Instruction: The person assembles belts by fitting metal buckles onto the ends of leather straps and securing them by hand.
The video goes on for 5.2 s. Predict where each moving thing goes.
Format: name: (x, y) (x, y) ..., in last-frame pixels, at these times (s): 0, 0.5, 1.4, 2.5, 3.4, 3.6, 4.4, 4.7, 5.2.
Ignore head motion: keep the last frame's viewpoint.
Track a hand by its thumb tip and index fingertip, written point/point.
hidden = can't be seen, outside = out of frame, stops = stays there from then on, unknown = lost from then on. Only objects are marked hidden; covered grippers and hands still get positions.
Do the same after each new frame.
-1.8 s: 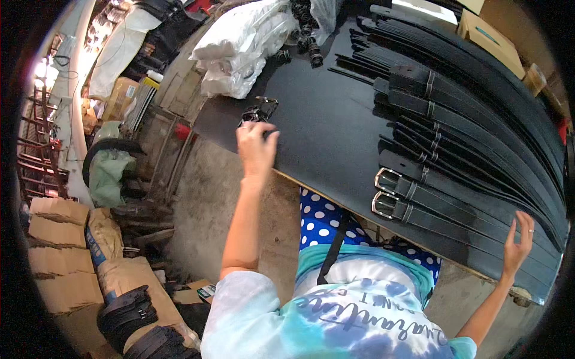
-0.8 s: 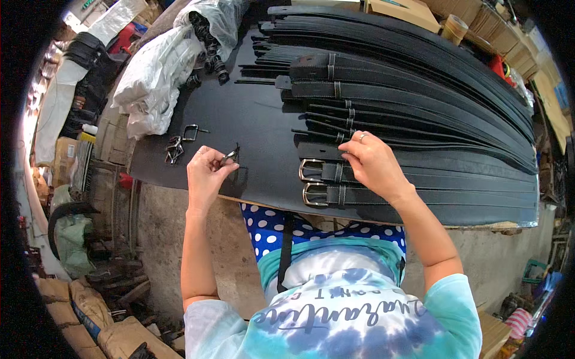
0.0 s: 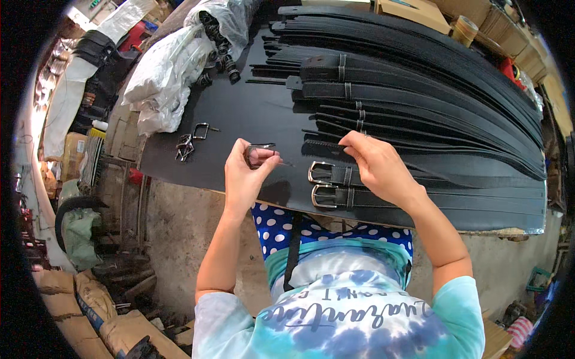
silver metal belt buckle: (260, 156) (288, 153) (310, 164) (322, 157) (332, 150) (326, 145) (325, 164) (328, 165) (325, 169)
black leather belt strap: (424, 169) (426, 173) (425, 170) (437, 166) (444, 175) (444, 174) (446, 174) (446, 173) (440, 174)
left hand: (273, 153)/(260, 155) (304, 155)/(286, 152) (298, 158)/(302, 164) (327, 170)/(332, 157) (333, 144)/(332, 135) (328, 147)/(328, 149) (315, 160)/(321, 166) (317, 157)/(327, 164) (348, 183)/(336, 150)
right hand: (349, 154)/(348, 147) (337, 181)/(330, 156) (329, 174)/(331, 171) (347, 166)/(350, 159) (357, 173)/(363, 162) (361, 170)/(369, 163) (364, 178)/(368, 166) (363, 178)/(361, 149) (358, 166)/(360, 158)

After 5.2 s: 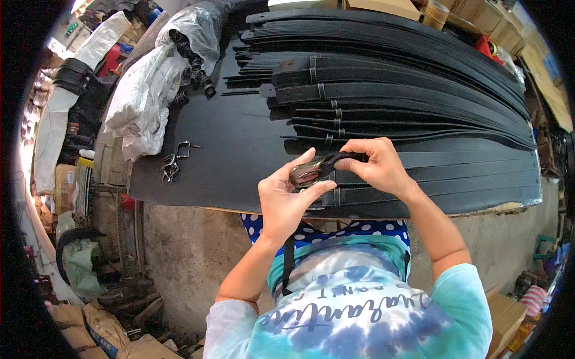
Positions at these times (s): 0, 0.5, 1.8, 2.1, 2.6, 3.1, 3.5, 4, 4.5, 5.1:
silver metal belt buckle: (305, 174) (306, 185) (307, 193) (251, 161) (318, 173) (308, 195) stops
black leather belt strap: (424, 162) (429, 158) (437, 173) (442, 156) (441, 177) (428, 189) stops
silver metal belt buckle: (183, 150) (183, 150) (183, 150) (183, 150) (183, 150) (183, 150) (183, 150) (197, 146) (248, 146) (273, 154)
black leather belt strap: (413, 142) (413, 142) (413, 142) (413, 142) (413, 142) (413, 142) (413, 142) (413, 146) (411, 146) (428, 151)
left hand: (330, 184)/(315, 153) (324, 183)/(324, 171) (315, 190)/(318, 178) (250, 157)/(250, 146) (308, 183)/(306, 176) (240, 160)/(233, 153) (180, 149)/(175, 150) (195, 146)/(189, 137) (238, 140)/(244, 144) (276, 154)/(275, 149)
right hand: (339, 165)/(340, 157) (358, 185)/(351, 166) (332, 201)/(321, 174) (442, 154)/(437, 134) (504, 185)/(503, 168) (513, 184)/(513, 164) (483, 150)/(473, 129) (325, 150)/(323, 140) (316, 155)/(314, 148) (315, 166)/(313, 152)

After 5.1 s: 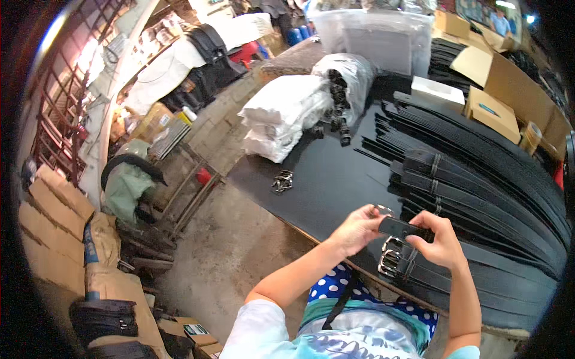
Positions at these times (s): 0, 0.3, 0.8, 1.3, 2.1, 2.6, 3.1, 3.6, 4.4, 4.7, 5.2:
silver metal belt buckle: (383, 216) (389, 221) (382, 225) (396, 225) (401, 235) (403, 222) (403, 217) (410, 216) (402, 231) (404, 232) (397, 240)
left hand: (385, 218)/(384, 213) (395, 230)/(393, 222) (382, 215)/(388, 218) (393, 210)/(398, 214) (409, 230)/(410, 225) (410, 226)/(412, 221) (411, 218)/(412, 209) (415, 215)/(417, 207) (405, 222)/(408, 230) (406, 224)/(412, 228) (414, 246)/(418, 232)
right hand: (410, 239)/(413, 229) (406, 238)/(406, 231) (407, 233)/(405, 230) (412, 237)/(409, 236) (410, 247)/(413, 244) (421, 229)/(425, 227) (428, 242)/(432, 235) (424, 243)/(429, 236) (430, 247)/(437, 238) (429, 248)/(431, 241) (426, 252)/(430, 239)

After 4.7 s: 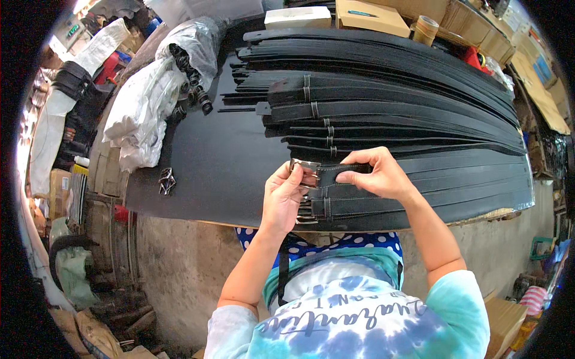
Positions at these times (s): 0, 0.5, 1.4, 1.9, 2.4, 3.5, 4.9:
silver metal belt buckle: (305, 173) (302, 183) (311, 194) (262, 162) (294, 171) (296, 186) (296, 186)
black leather belt strap: (419, 166) (420, 165) (416, 169) (387, 170) (431, 182) (412, 182) (412, 182)
silver metal belt buckle: (167, 180) (167, 180) (167, 180) (167, 180) (167, 180) (167, 180) (169, 166)
left hand: (297, 166)/(307, 168) (321, 184)/(318, 167) (323, 195)/(326, 184) (268, 160)/(266, 155) (286, 174)/(287, 166) (291, 183)/(292, 165) (173, 157)/(167, 156)
right hand: (340, 180)/(339, 171) (340, 183)/(337, 168) (341, 197)/(329, 178) (408, 183)/(402, 159) (475, 188)/(476, 171) (485, 176)/(478, 159) (389, 152)/(382, 140)

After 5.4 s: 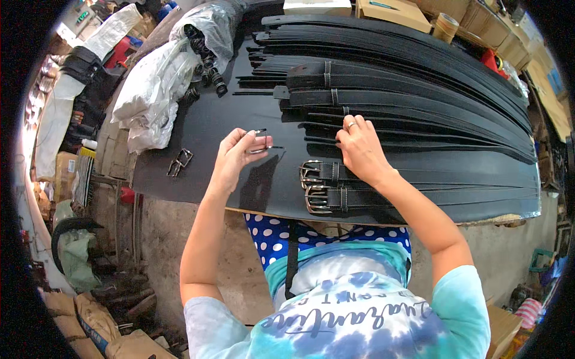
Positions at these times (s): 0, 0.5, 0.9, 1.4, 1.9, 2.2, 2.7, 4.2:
silver metal belt buckle: (257, 142) (283, 139) (307, 145) (313, 148) (315, 158) (316, 162) (334, 164) (323, 149)
black leather belt strap: (420, 149) (419, 151) (421, 154) (420, 156) (420, 158) (422, 159) (428, 161) (429, 162)
left hand: (251, 131)/(254, 139) (292, 141)/(278, 138) (318, 156)/(310, 139) (302, 143)/(307, 143) (297, 146)/(304, 155) (296, 150)/(304, 156) (338, 156)/(341, 150) (328, 147)/(325, 139)
right hand: (341, 143)/(341, 138) (337, 154)/(339, 144) (335, 170)/(328, 154) (332, 165)/(325, 160) (335, 165)/(334, 166) (342, 167)/(340, 166) (343, 172)/(343, 171) (346, 168)/(356, 162)

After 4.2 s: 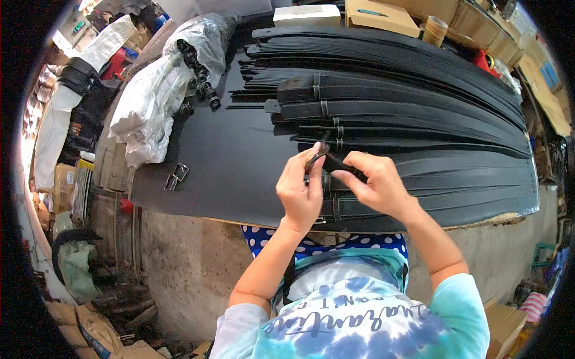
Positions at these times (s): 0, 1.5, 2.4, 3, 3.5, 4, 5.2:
silver metal belt buckle: (315, 162) (319, 183) (316, 192) (322, 203) (314, 206) (266, 166) (321, 190)
black leather belt strap: (424, 167) (434, 166) (429, 168) (429, 167) (429, 181) (437, 163) (421, 198)
left hand: (320, 159)/(316, 152) (313, 176)/(315, 182) (338, 205)/(331, 172) (336, 199)/(338, 190) (331, 202)/(333, 194) (269, 159)/(269, 149) (321, 190)/(322, 180)
right hand: (338, 179)/(348, 173) (359, 194)/(371, 185) (352, 190)/(354, 182) (368, 201)/(364, 187) (350, 209)/(343, 198) (421, 166)/(421, 155) (502, 206)/(506, 185)

